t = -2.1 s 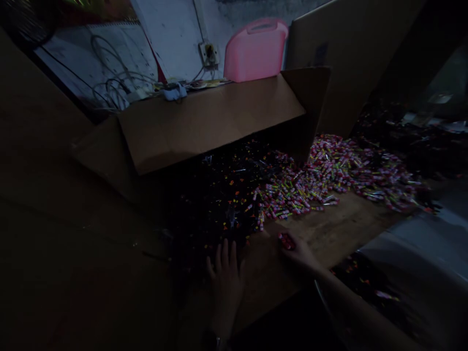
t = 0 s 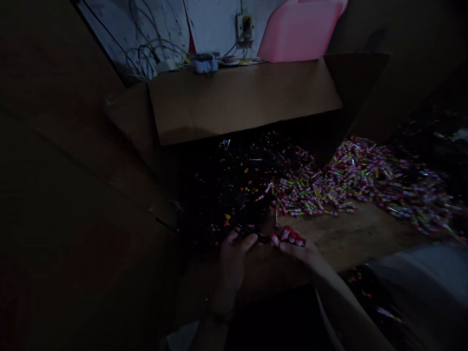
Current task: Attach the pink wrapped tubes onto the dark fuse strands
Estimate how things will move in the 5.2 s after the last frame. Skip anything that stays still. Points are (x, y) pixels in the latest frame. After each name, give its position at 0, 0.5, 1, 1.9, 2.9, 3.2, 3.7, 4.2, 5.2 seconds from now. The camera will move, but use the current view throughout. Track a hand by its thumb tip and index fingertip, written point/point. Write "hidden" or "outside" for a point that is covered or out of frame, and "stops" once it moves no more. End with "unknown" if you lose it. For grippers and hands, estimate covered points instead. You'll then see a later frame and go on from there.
handful of pink wrapped tubes: (292, 237) (298, 245) (290, 249) (310, 248) (320, 261) (321, 264) (309, 269) (306, 258) (300, 238)
small bunch of dark fuse strands: (251, 235) (249, 235) (252, 240) (262, 248) hidden hidden hidden hidden hidden
left hand: (256, 234)/(251, 228) (254, 238)/(251, 232) (260, 245)/(255, 239) (243, 209)/(247, 198) (275, 238)/(269, 231) (273, 243)/(266, 234) (272, 246)/(269, 239) (259, 226)/(261, 214) (265, 234)/(265, 220)
right hand: (279, 246)/(274, 234) (280, 253)/(285, 248) (277, 262)/(281, 258) (299, 247)/(298, 239) (302, 261)/(305, 265) (303, 263)/(308, 269) (292, 269)/(294, 272) (295, 228)/(284, 222) (285, 238)/(285, 237)

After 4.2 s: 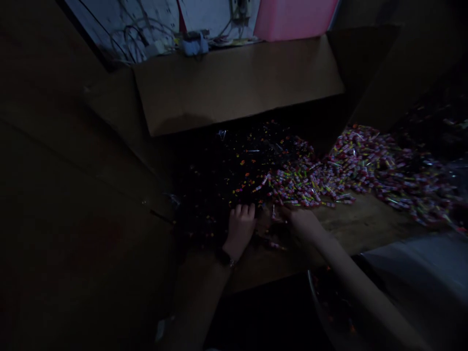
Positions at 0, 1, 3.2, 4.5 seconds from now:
handful of pink wrapped tubes: (298, 250) (292, 230) (297, 261) (300, 242)
small bunch of dark fuse strands: hidden (253, 224) (281, 233) hidden
left hand: (254, 219)/(256, 207) (258, 227)/(258, 212) (282, 266)/(280, 252) (196, 224)/(186, 212)
right hand: (290, 220)/(279, 214) (277, 230)/(277, 229) (286, 262)/(279, 256) (292, 242)/(292, 233)

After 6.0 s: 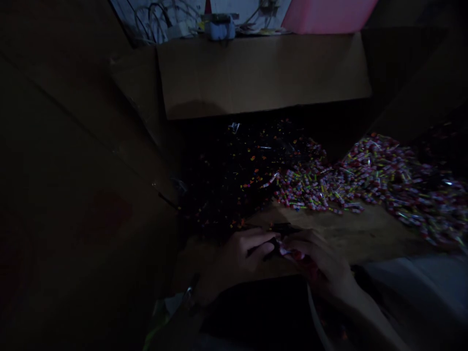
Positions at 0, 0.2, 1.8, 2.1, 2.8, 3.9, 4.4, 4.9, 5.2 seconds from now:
handful of pink wrapped tubes: (304, 261) (307, 261) hidden (293, 246) (302, 256) (305, 259) (306, 259) (331, 252) (301, 249)
small bunch of dark fuse strands: hidden hidden hidden (263, 228) (262, 229) (263, 231) (267, 235) (277, 235) hidden

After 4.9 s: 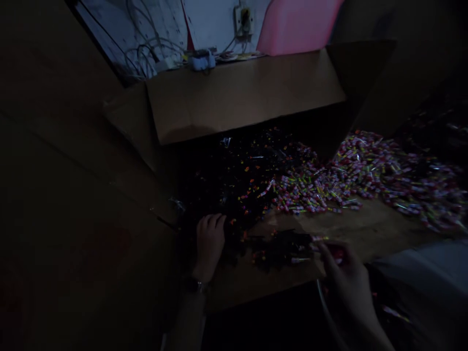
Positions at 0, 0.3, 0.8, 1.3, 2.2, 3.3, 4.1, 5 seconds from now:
handful of pink wrapped tubes: (337, 254) (306, 256) (301, 258) (295, 261) hidden (306, 263) hidden hidden
small bunch of dark fuse strands: hidden (221, 226) (252, 235) (257, 240) (284, 240) hidden hidden hidden
small bunch of dark fuse strands: hidden hidden hidden hidden (231, 246) (278, 262) (279, 282) (282, 241)
left hand: (220, 226)/(227, 217) (228, 225)/(225, 222) (259, 237)/(250, 229) (260, 239)/(252, 234) (229, 253)/(230, 237) (276, 269)/(285, 254) (282, 285)/(294, 273) (235, 242)/(226, 231)
right hand: (321, 246)/(322, 246) (290, 253)/(286, 241) (281, 254)/(280, 251) (283, 261)/(282, 250) (314, 247)/(319, 233) (290, 266)/(289, 264) (296, 288)/(296, 288) (307, 245)/(302, 237)

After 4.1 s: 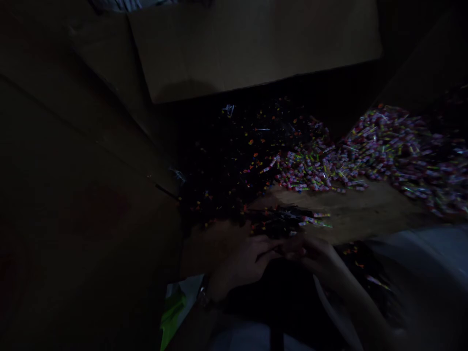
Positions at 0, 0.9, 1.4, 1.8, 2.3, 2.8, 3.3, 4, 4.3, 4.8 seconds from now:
small bunch of dark fuse strands: (273, 250) (280, 214) hidden hidden hidden hidden hidden hidden hidden hidden
small bunch of dark fuse strands: hidden hidden (231, 216) (256, 225) (257, 221) (256, 223) (256, 226) (266, 216) hidden hidden
bundle of dark fuse strands with pink tubes: (285, 220) (285, 220) (285, 220) (285, 220) (285, 220) (285, 220) (285, 220) (285, 220) (285, 220) (308, 202)
left hand: (277, 253)/(289, 243) (233, 213)/(224, 203) (233, 221)/(227, 211) (262, 223)/(260, 218) (264, 226)/(257, 215) (268, 230)/(257, 220) (267, 232)/(259, 224) (259, 218)/(258, 212) (239, 189)/(250, 181) unknown
right hand: (289, 256)/(290, 256) (305, 219)/(300, 212) (291, 233)/(281, 222) (274, 240)/(271, 236) (284, 235)/(282, 229) (289, 237)/(284, 229) (274, 242)/(281, 233) (285, 232)/(289, 235) (301, 217)/(301, 203) (295, 222)/(289, 196)

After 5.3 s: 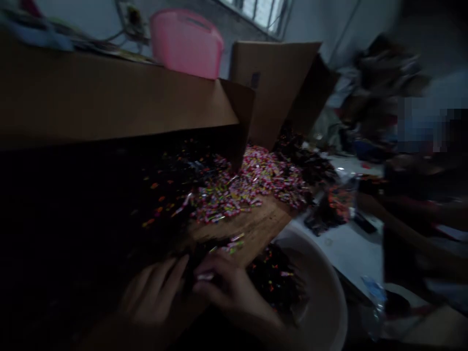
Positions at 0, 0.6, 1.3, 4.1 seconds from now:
bundle of dark fuse strands with pink tubes: (201, 255) (178, 280) (185, 274) hidden
left hand: (181, 276)/(189, 260) (179, 283)/(187, 260) (185, 282)/(192, 266) (167, 290)/(168, 277)
right hand: (199, 289)/(196, 278) (207, 294)/(203, 287) (212, 297)/(198, 296) (213, 222)/(211, 220)

